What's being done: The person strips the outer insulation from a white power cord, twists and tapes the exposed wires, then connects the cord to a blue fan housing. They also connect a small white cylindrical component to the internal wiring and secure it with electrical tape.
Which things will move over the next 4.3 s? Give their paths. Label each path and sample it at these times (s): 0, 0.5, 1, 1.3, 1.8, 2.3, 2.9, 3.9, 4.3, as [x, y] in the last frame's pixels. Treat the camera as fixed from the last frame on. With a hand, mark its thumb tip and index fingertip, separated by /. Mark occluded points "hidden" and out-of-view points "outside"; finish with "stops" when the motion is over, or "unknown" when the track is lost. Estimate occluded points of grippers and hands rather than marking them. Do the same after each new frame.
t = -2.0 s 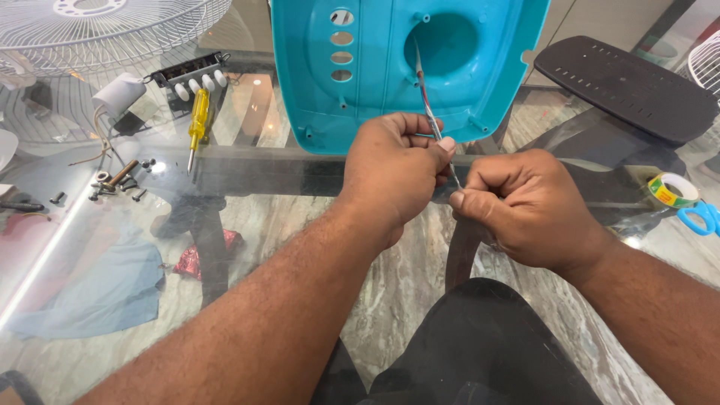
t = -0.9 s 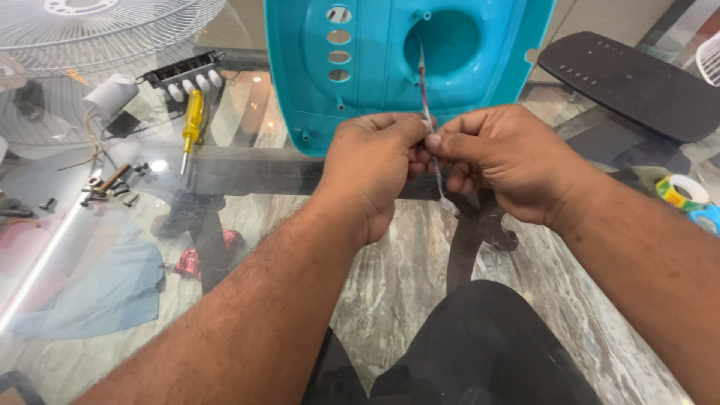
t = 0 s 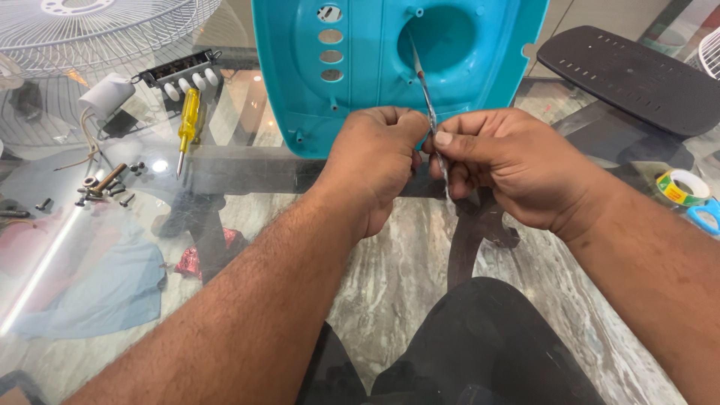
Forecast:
multicolored fan wire bundle: [429, 106] [426, 101] [418, 99] [418, 96] [413, 97] [425, 94] [403, 95] [416, 98] [417, 101]
thin white twist tie: [444, 174] [443, 178] [445, 176] [437, 176] [441, 164] [442, 152] [432, 150] [447, 167] [447, 174]
left hand: [427, 118]/[436, 134] [430, 114]/[439, 130] [431, 114]/[440, 135] [428, 110]/[438, 132] [414, 108]/[429, 114] [437, 106]/[450, 119] [423, 102]/[435, 122] [434, 105]/[439, 134] [437, 110]/[441, 137]
right hand: [442, 134]/[434, 155] [438, 139]/[436, 154] [436, 141]/[433, 153] [441, 152]/[436, 147] [453, 160]/[441, 145] [446, 153]/[450, 154] [436, 162]/[457, 194] [451, 195]/[485, 209] [454, 209]/[485, 225]

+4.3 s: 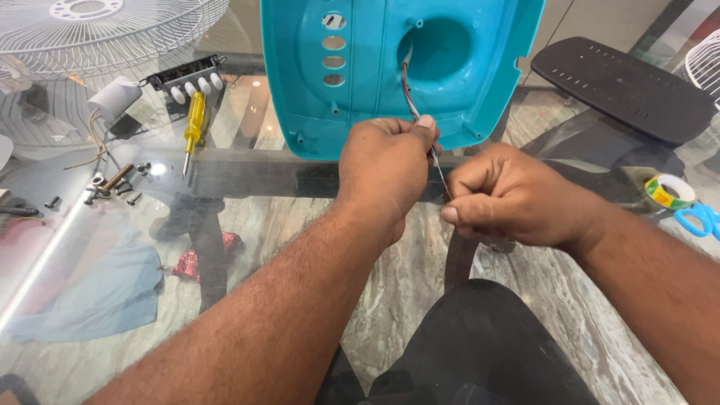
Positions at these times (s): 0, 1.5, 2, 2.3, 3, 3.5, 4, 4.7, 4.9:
multicolored fan wire bundle: [413, 109] [423, 122] [413, 115] [399, 109] [398, 108] [396, 107] [383, 137] stops
thin white twist tie: [442, 180] [463, 226] [480, 172] [452, 147] [452, 196] [449, 296] [489, 174] [391, 180] [369, 182]
left hand: [432, 118]/[436, 144] [429, 123]/[442, 139] [417, 116]/[432, 130] [404, 111]/[418, 118] [396, 113]/[412, 117] [384, 106]/[400, 111] [356, 141]/[366, 147] [368, 196]/[368, 210] [369, 158]/[376, 175]
right hand: [449, 213]/[480, 229] [470, 281]/[509, 316] [533, 220]/[555, 249] [542, 118]/[560, 152] [505, 178]/[544, 201] [549, 227]/[585, 266] [518, 182]/[503, 191] [426, 168]/[419, 167] [378, 191]/[353, 197]

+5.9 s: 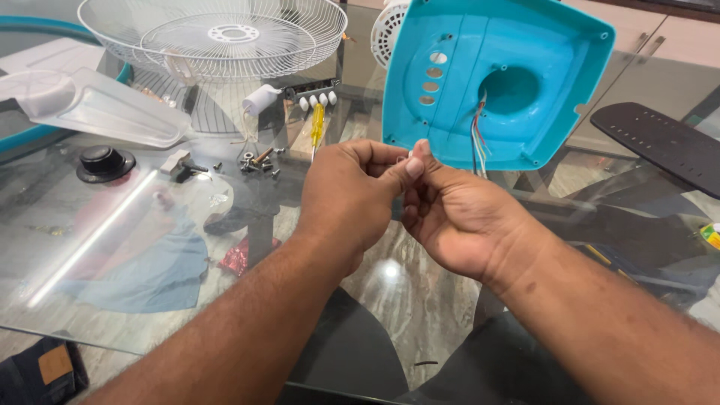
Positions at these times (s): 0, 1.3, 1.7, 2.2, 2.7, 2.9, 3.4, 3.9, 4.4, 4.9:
thin white twist tie: hidden hidden hidden hidden [276, 177] [282, 177] [281, 177] [280, 177] [279, 178] [308, 181]
white cylindrical capacitor with leads: [260, 99] [260, 99] [256, 90] [205, 151] [183, 183] [190, 179] [238, 175] [233, 181] [238, 181] [256, 182]
left hand: [415, 161]/[412, 165] [267, 135]/[245, 121] [236, 112]/[231, 103] [145, 89]/[121, 82] [99, 144]/[75, 135] [101, 153]/[91, 139] [170, 166]/[181, 161] [140, 166]/[163, 161] [148, 160]/[162, 160] [194, 148]/[202, 166]
right hand: [417, 148]/[412, 159] [360, 187]/[351, 192] [381, 208]/[370, 210] [324, 212]/[325, 198] [290, 186]/[304, 176] [295, 179]/[305, 176] [295, 185]/[309, 168] [283, 183]/[305, 169] [291, 180]/[309, 177] [332, 177]/[334, 181]

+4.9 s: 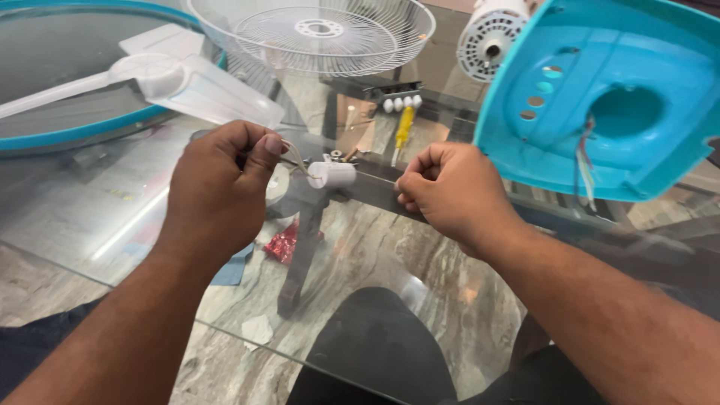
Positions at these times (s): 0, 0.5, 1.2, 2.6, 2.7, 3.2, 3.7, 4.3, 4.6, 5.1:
multicolored fan wire bundle: [583, 158] [583, 158] [583, 158] [583, 158] [583, 158] [583, 158] [568, 130] [570, 140] [564, 135] [601, 108]
white cylindrical capacitor with leads: [332, 174] [420, 201] [522, 232] [545, 272] [545, 273] [546, 279] [545, 278] [539, 275] [535, 273] [547, 274]
left hand: [282, 135]/[284, 152] [502, 160]/[490, 132] [567, 191]/[557, 123] [542, 213]/[519, 211] [539, 214]/[518, 210] [543, 210]/[566, 139] [532, 190]/[544, 169] [538, 212]/[538, 191] [527, 200]/[529, 190] [568, 172]/[566, 167]
right hand: [402, 178]/[404, 183] [511, 202]/[501, 191] [584, 187]/[572, 176] [582, 204]/[587, 212] [587, 202]/[590, 211] [598, 209]/[598, 209] [586, 207]/[582, 208] [567, 211]/[565, 207] [565, 202]/[557, 200] [564, 186]/[557, 199]

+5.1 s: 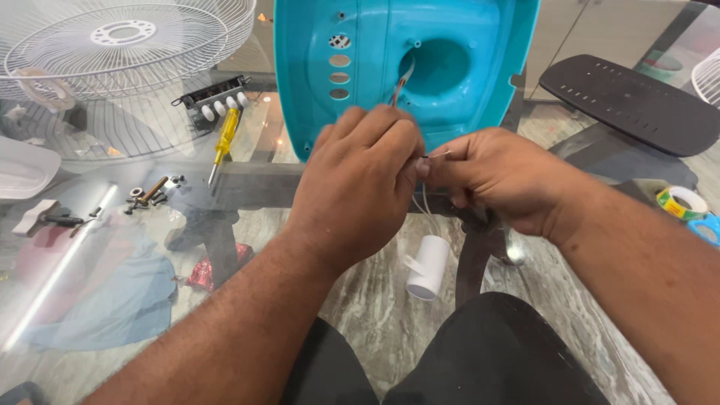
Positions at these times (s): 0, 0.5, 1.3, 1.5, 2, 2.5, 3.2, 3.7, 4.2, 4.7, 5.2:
multicolored fan wire bundle: [396, 97] [405, 104] [401, 114] [403, 115] [403, 116] [400, 119] [405, 123] [403, 120] [403, 117] stops
white cylindrical capacitor with leads: [429, 268] [435, 245] [436, 251] [441, 257] [446, 259] [432, 259] [433, 260] [421, 257] stops
left hand: [410, 163]/[407, 158] [440, 145]/[439, 140] [433, 160]/[434, 158] [436, 159]/[435, 162] [439, 162]/[434, 166] [449, 164]/[439, 168] [436, 176]/[432, 178] [437, 178]/[431, 175] [436, 175]/[428, 177] [431, 174]/[431, 173] [433, 170]/[427, 175]
right hand: [420, 172]/[420, 185] [459, 147]/[449, 156] [462, 148]/[446, 156] [457, 157]/[443, 160] [456, 154]/[442, 155] [456, 151]/[448, 159] [470, 188]/[464, 165] [453, 175]/[451, 173] [456, 178]/[450, 160] [448, 164]/[444, 185] [449, 173]/[451, 161]

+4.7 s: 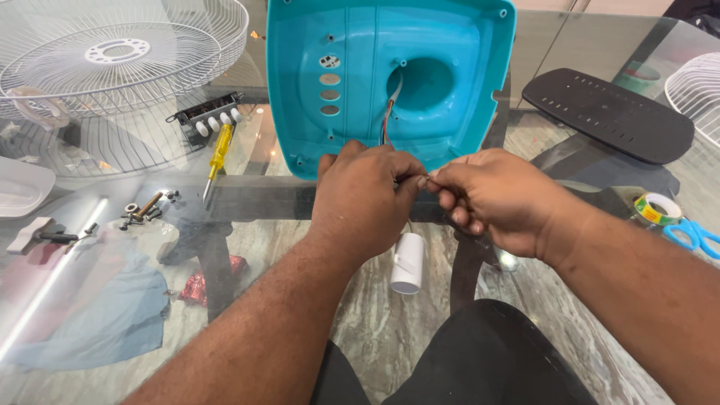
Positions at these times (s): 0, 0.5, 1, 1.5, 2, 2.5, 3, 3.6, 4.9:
multicolored fan wire bundle: [385, 127] [385, 128] [384, 125] [384, 125] [383, 125] [383, 125] [382, 126] [387, 132] [382, 111]
roll of electrical tape with yellow-green label: [657, 210] [657, 210] [657, 210] [657, 210] [657, 210] [657, 210] [657, 210] [621, 174] [440, 161]
left hand: [416, 185]/[416, 184] [418, 181]/[413, 186] [419, 182]/[416, 180] [420, 179]/[417, 181] [420, 181]/[418, 179] [424, 182]/[419, 180] [421, 185]/[417, 181] [433, 185]/[414, 170] [437, 155]/[421, 145]
right hand: [433, 175]/[430, 195] [433, 184]/[435, 172] [433, 175]/[437, 186] [433, 179]/[436, 166] [439, 165]/[437, 182] [437, 182]/[437, 175] [492, 178]/[500, 167] [605, 190]/[624, 191] [440, 183]/[455, 167]

